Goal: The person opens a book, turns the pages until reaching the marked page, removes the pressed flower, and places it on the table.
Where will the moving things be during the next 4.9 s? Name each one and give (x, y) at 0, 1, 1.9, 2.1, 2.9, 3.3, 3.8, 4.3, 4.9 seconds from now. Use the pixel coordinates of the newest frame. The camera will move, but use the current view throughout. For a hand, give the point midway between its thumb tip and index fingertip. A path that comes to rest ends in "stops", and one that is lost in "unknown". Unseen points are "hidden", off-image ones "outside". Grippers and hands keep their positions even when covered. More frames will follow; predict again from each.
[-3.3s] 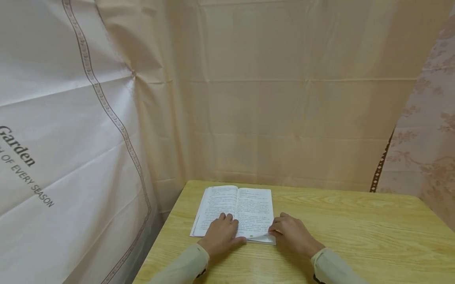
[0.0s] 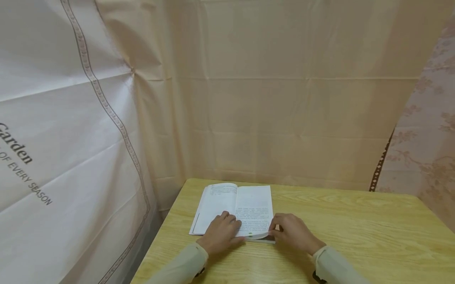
left hand: (243, 233) (236, 211) (234, 225) (233, 227) (241, 233) (242, 232) (237, 222) (233, 221) (234, 227)
right hand: (269, 233) (269, 237) (270, 237) (269, 237) (271, 235) (270, 230) (270, 222) (268, 238) (269, 238)

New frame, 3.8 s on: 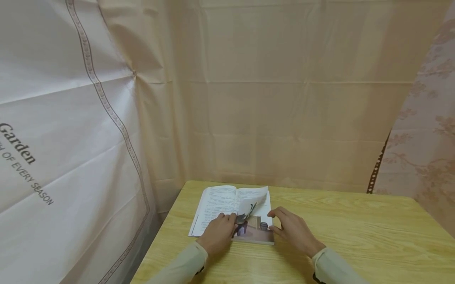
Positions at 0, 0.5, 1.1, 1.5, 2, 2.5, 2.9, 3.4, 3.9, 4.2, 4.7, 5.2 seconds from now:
left hand: (236, 224) (232, 222) (234, 228) (237, 230) (241, 234) (240, 228) (232, 222) (235, 229) (239, 235) (240, 237) (241, 237) (238, 222)
right hand: (269, 223) (267, 240) (268, 239) (270, 235) (270, 235) (267, 225) (269, 232) (270, 235) (270, 237) (270, 237) (270, 233) (269, 223)

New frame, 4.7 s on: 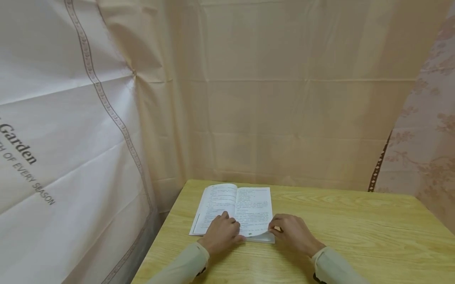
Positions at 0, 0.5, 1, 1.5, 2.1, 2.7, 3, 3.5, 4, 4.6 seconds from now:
left hand: (242, 236) (238, 221) (233, 224) (237, 231) (241, 235) (240, 227) (237, 222) (233, 221) (234, 229) (238, 235)
right hand: (270, 231) (270, 222) (268, 236) (270, 239) (270, 232) (270, 222) (269, 230) (267, 239) (270, 235) (270, 234)

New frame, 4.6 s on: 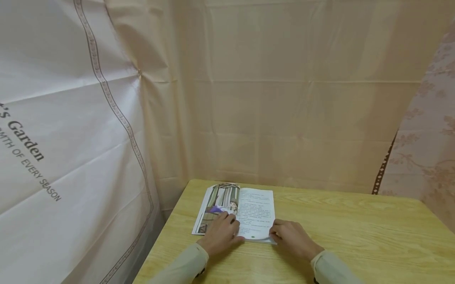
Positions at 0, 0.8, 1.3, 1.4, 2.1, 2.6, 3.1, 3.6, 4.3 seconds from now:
left hand: (240, 236) (242, 236) (241, 228) (240, 224) (232, 213) (232, 224) (239, 230) stops
right hand: (272, 235) (272, 237) (271, 227) (270, 227) (270, 238) (273, 235) (273, 236) (273, 232) (271, 225)

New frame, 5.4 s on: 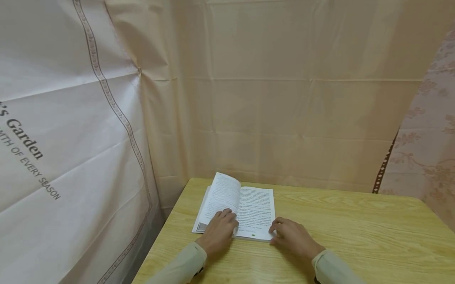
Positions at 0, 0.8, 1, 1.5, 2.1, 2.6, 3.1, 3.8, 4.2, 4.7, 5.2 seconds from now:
left hand: (235, 228) (236, 227) (241, 230) (245, 232) (241, 226) (235, 221) (237, 226) (235, 225) (237, 227) (246, 231) (239, 225)
right hand: (271, 238) (272, 234) (272, 234) (271, 234) (271, 221) (270, 231) (271, 238) (273, 235) (272, 235) (272, 235) (270, 220)

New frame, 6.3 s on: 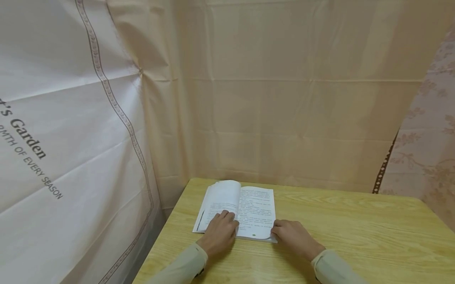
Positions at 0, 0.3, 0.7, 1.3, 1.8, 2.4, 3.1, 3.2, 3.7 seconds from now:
left hand: (237, 227) (239, 229) (242, 234) (241, 229) (231, 211) (232, 224) (237, 229) (238, 229) (237, 225)
right hand: (274, 234) (274, 235) (273, 235) (272, 223) (271, 234) (273, 237) (278, 235) (278, 236) (273, 235)

